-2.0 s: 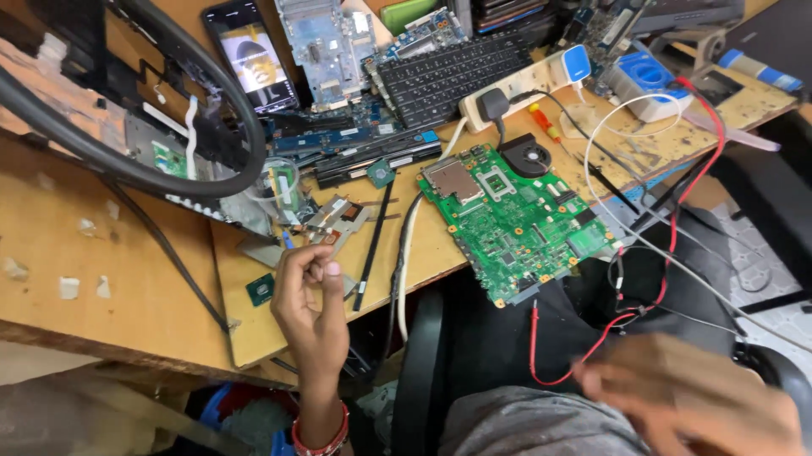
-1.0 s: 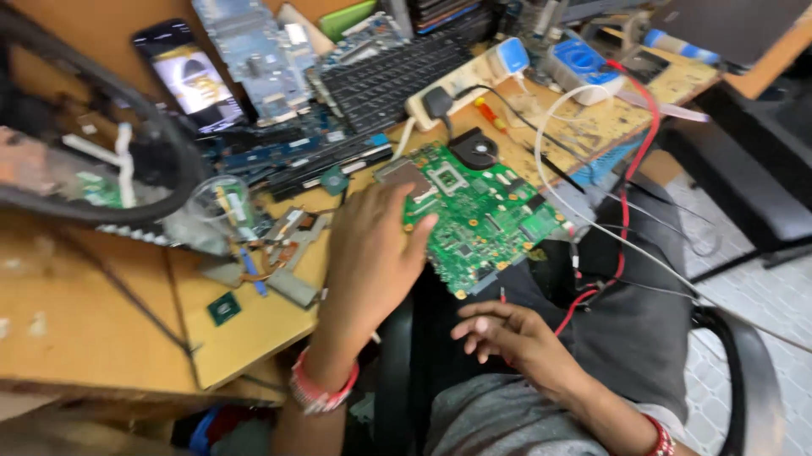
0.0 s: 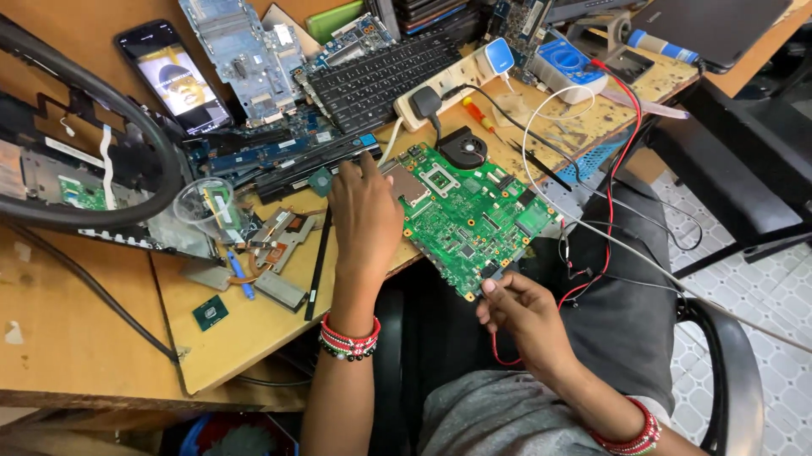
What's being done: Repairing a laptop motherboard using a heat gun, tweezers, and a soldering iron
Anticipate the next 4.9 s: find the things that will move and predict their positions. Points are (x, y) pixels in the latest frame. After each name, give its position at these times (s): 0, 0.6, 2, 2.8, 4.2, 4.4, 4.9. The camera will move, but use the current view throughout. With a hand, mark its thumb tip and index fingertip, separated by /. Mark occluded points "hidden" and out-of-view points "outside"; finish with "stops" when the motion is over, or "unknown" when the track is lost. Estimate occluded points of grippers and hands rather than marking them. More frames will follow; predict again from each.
green laptop motherboard: (463, 218) (434, 247) (497, 307) (481, 305) (415, 289) (421, 289) (426, 239)
left hand: (385, 180)/(370, 161) (327, 228)/(335, 216) (323, 354)/(345, 321) (335, 352)/(344, 324) (311, 352)/(331, 338) (311, 344)/(328, 335) (372, 396)/(331, 321)
right hand: (486, 284)/(491, 300) (491, 322)/(500, 341) (508, 327)/(506, 333) (499, 329)/(504, 341) (478, 321)/(464, 288) (469, 315)/(472, 299) (474, 295)/(480, 281)

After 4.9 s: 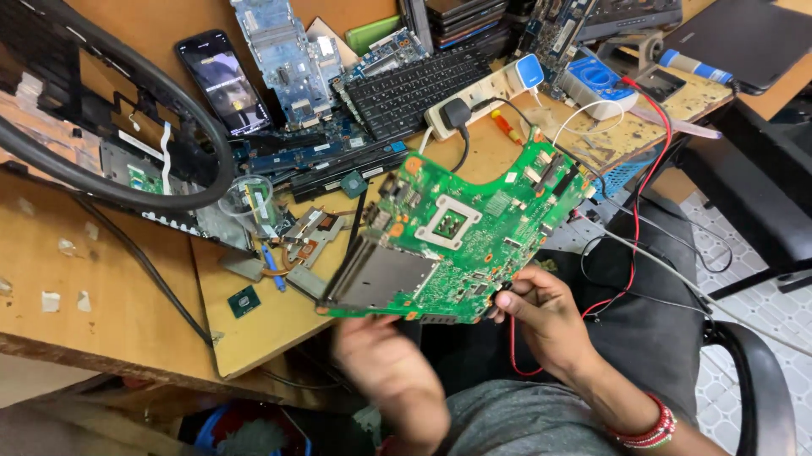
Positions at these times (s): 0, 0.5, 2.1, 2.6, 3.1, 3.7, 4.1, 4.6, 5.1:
green laptop motherboard: (454, 243) (446, 254) (410, 239) (425, 230) (401, 240) (409, 229) (440, 241) (451, 262) (459, 266)
blue and grey soldering iron: (694, 67) (694, 67) (717, 36) (797, 78) (717, 318) (439, 344) (550, 279) (558, 259) (560, 259)
left hand: (400, 387)/(360, 314) (470, 305)/(453, 276) (462, 282)/(440, 251) (462, 279)/(476, 264) (430, 279)/(445, 256) (437, 279)/(454, 263) (449, 285)/(437, 258) (451, 285)/(474, 277) (455, 291)/(463, 284)
right hand: (498, 301)/(505, 288) (489, 309)/(489, 286) (743, 20)/(741, 34) outside (731, 319)/(723, 333) (598, 371)/(635, 352) (694, 348)/(712, 311) (704, 332)/(713, 295) (705, 316)/(682, 292)

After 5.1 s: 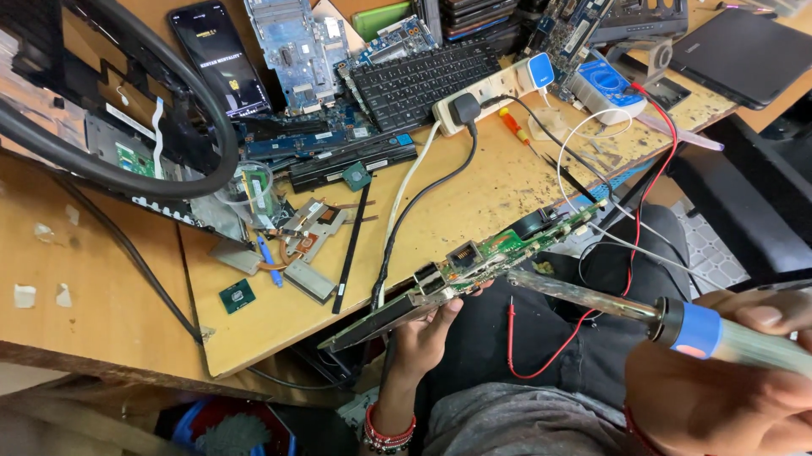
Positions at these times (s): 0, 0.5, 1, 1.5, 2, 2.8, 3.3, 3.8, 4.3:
blue and grey soldering iron: (700, 332) (703, 324) (706, 323) (698, 314) (702, 295) (698, 295) (698, 305) stops
left hand: (458, 304)/(466, 296) (462, 302)/(472, 300) (464, 306)/(472, 300) (454, 297)/(470, 301) (450, 296)/(476, 280) (448, 299)/(461, 281) (402, 318)/(451, 290) (441, 299)/(454, 288) (443, 298)/(454, 287)
right hand: (789, 368)/(734, 326) (801, 378)/(762, 334) (807, 375)/(798, 329) (798, 350)/(781, 321) (799, 326)/(750, 315) (800, 319)/(776, 298) (796, 333)/(762, 317) (792, 329)/(774, 308) (791, 324)/(773, 304)

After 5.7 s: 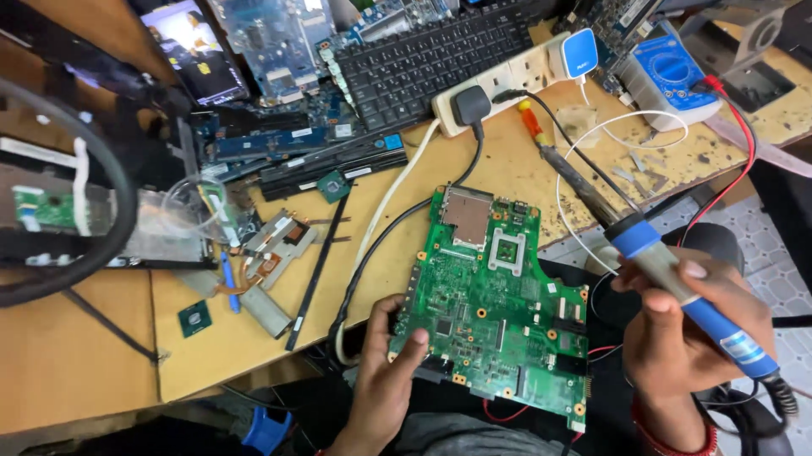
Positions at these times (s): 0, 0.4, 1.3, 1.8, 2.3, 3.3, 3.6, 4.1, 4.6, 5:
green laptop motherboard: (495, 310) (473, 269) (459, 265) (452, 269) stops
blue and grey soldering iron: (653, 257) (678, 213) hidden hidden hidden (637, 195) (642, 196) (669, 215) (650, 234) (628, 241)
left hand: (420, 332)/(413, 302) (369, 270)/(389, 247) (403, 344)/(342, 294) (425, 353)/(357, 306) (418, 354)/(365, 302) (245, 194)/(264, 197) (228, 182)/(251, 171) (306, 165)/(332, 151) (455, 252)/(458, 255) (481, 237)/(483, 232)
right hand: (657, 298)/(688, 280) (693, 258)/(726, 234) unknown

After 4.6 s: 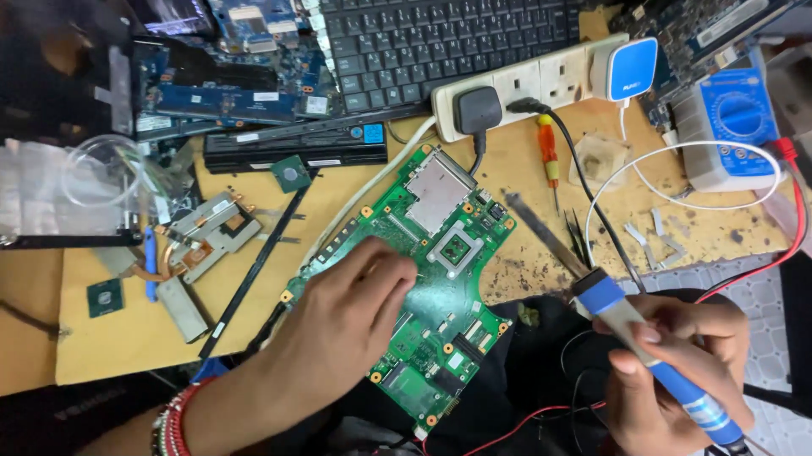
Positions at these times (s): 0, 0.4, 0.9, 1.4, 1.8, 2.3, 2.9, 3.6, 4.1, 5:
blue and grey soldering iron: (622, 317) (600, 307) (591, 316) (584, 286) (535, 268) (552, 266) (603, 323) (589, 326) (586, 324) (583, 333)
small coil of solder wire: (417, 276) (419, 276) (421, 277) (424, 277) (427, 316) (397, 309) (434, 297) (429, 288) stops
left hand: (405, 282)/(407, 287) (442, 265)/(446, 260) (449, 246)/(453, 246) (469, 271)/(474, 259) (477, 319)/(482, 304) (432, 298)/(438, 296) (453, 287)/(435, 294) (450, 282)/(433, 286) (448, 282)/(432, 288) (447, 273)/(429, 282)
right hand: (622, 350)/(643, 333) (614, 334)/(631, 313) (614, 333)/(627, 322) (585, 340)/(594, 337) (494, 332)/(488, 311) (528, 326)/(526, 312) (635, 338)/(660, 340) (618, 336)/(639, 334) (613, 335)/(638, 332) (605, 336)/(626, 340)

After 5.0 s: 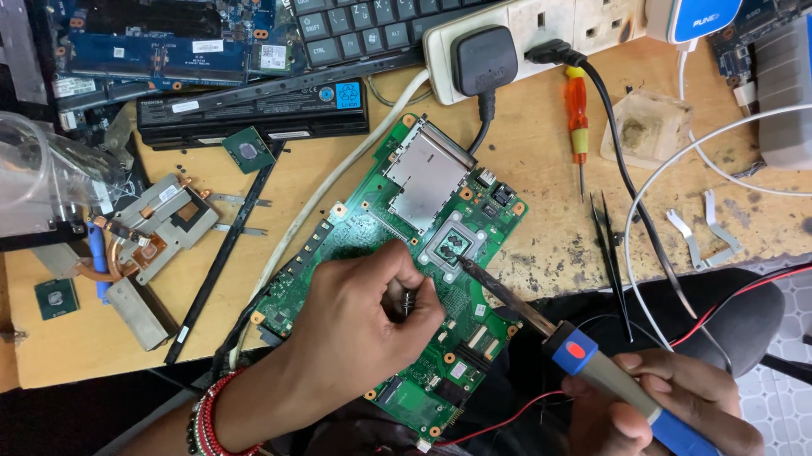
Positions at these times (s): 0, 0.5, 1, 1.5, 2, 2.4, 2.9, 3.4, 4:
blue and grey soldering iron: (599, 369) (597, 364) (594, 356) (600, 353) (595, 351) (592, 349) (600, 349) (601, 360) (593, 357)
right hand: (629, 384)/(654, 379) (621, 373)/(646, 374) (624, 392)/(661, 371) (648, 387)/(665, 375) (637, 373)/(658, 364) (626, 377)/(647, 368) (640, 349)/(650, 359) (647, 372)/(652, 379) (627, 392)/(651, 377)

